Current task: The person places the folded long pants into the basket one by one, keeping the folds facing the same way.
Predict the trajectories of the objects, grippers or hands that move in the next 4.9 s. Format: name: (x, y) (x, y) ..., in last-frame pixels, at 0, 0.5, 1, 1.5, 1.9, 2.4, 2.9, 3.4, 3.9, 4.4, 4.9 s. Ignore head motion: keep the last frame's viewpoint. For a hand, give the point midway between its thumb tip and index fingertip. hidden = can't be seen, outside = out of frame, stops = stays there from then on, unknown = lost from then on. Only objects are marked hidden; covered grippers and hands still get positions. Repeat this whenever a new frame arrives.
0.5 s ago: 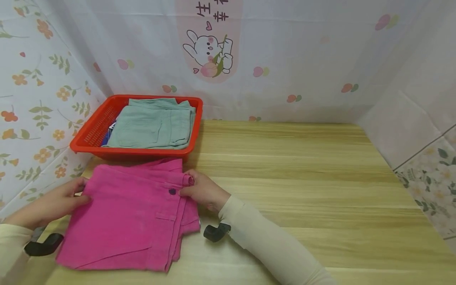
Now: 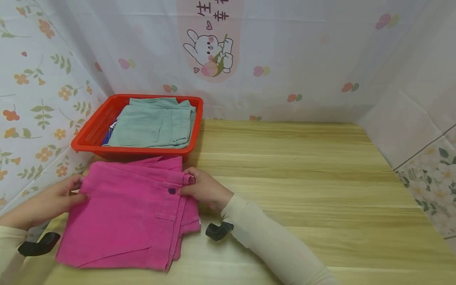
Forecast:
folded bright pink pants: (129, 215) (128, 213) (126, 212) (124, 209) (123, 205) (124, 195) (127, 185) (131, 177) (133, 169) (140, 158) (144, 147)
left hand: (92, 192) (90, 190) (87, 190) (83, 189) (82, 184) (79, 174) (79, 168) (81, 161) (82, 156) (89, 146) (95, 135)
right hand: (180, 188) (181, 187) (180, 188) (178, 187) (178, 183) (178, 174) (179, 165) (183, 156) (185, 144) (189, 130) (192, 120)

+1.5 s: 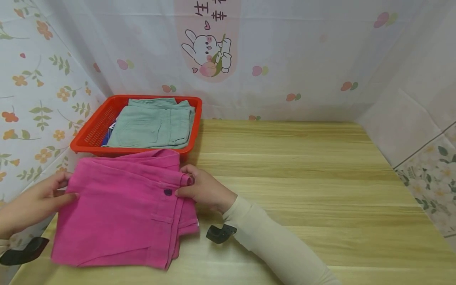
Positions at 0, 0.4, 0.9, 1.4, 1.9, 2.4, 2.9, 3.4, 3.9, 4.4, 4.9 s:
folded bright pink pants: (123, 210) (122, 205) (123, 195) (126, 186) (129, 177) (132, 169) (138, 158) (143, 147) (139, 133) (137, 118) (140, 110)
left hand: (83, 190) (81, 184) (78, 174) (78, 168) (80, 162) (80, 157) (88, 147) (93, 136) (90, 119) (89, 99) (90, 90)
right hand: (177, 187) (176, 183) (177, 174) (178, 165) (182, 156) (184, 144) (187, 130) (190, 120) (188, 108) (187, 97) (188, 90)

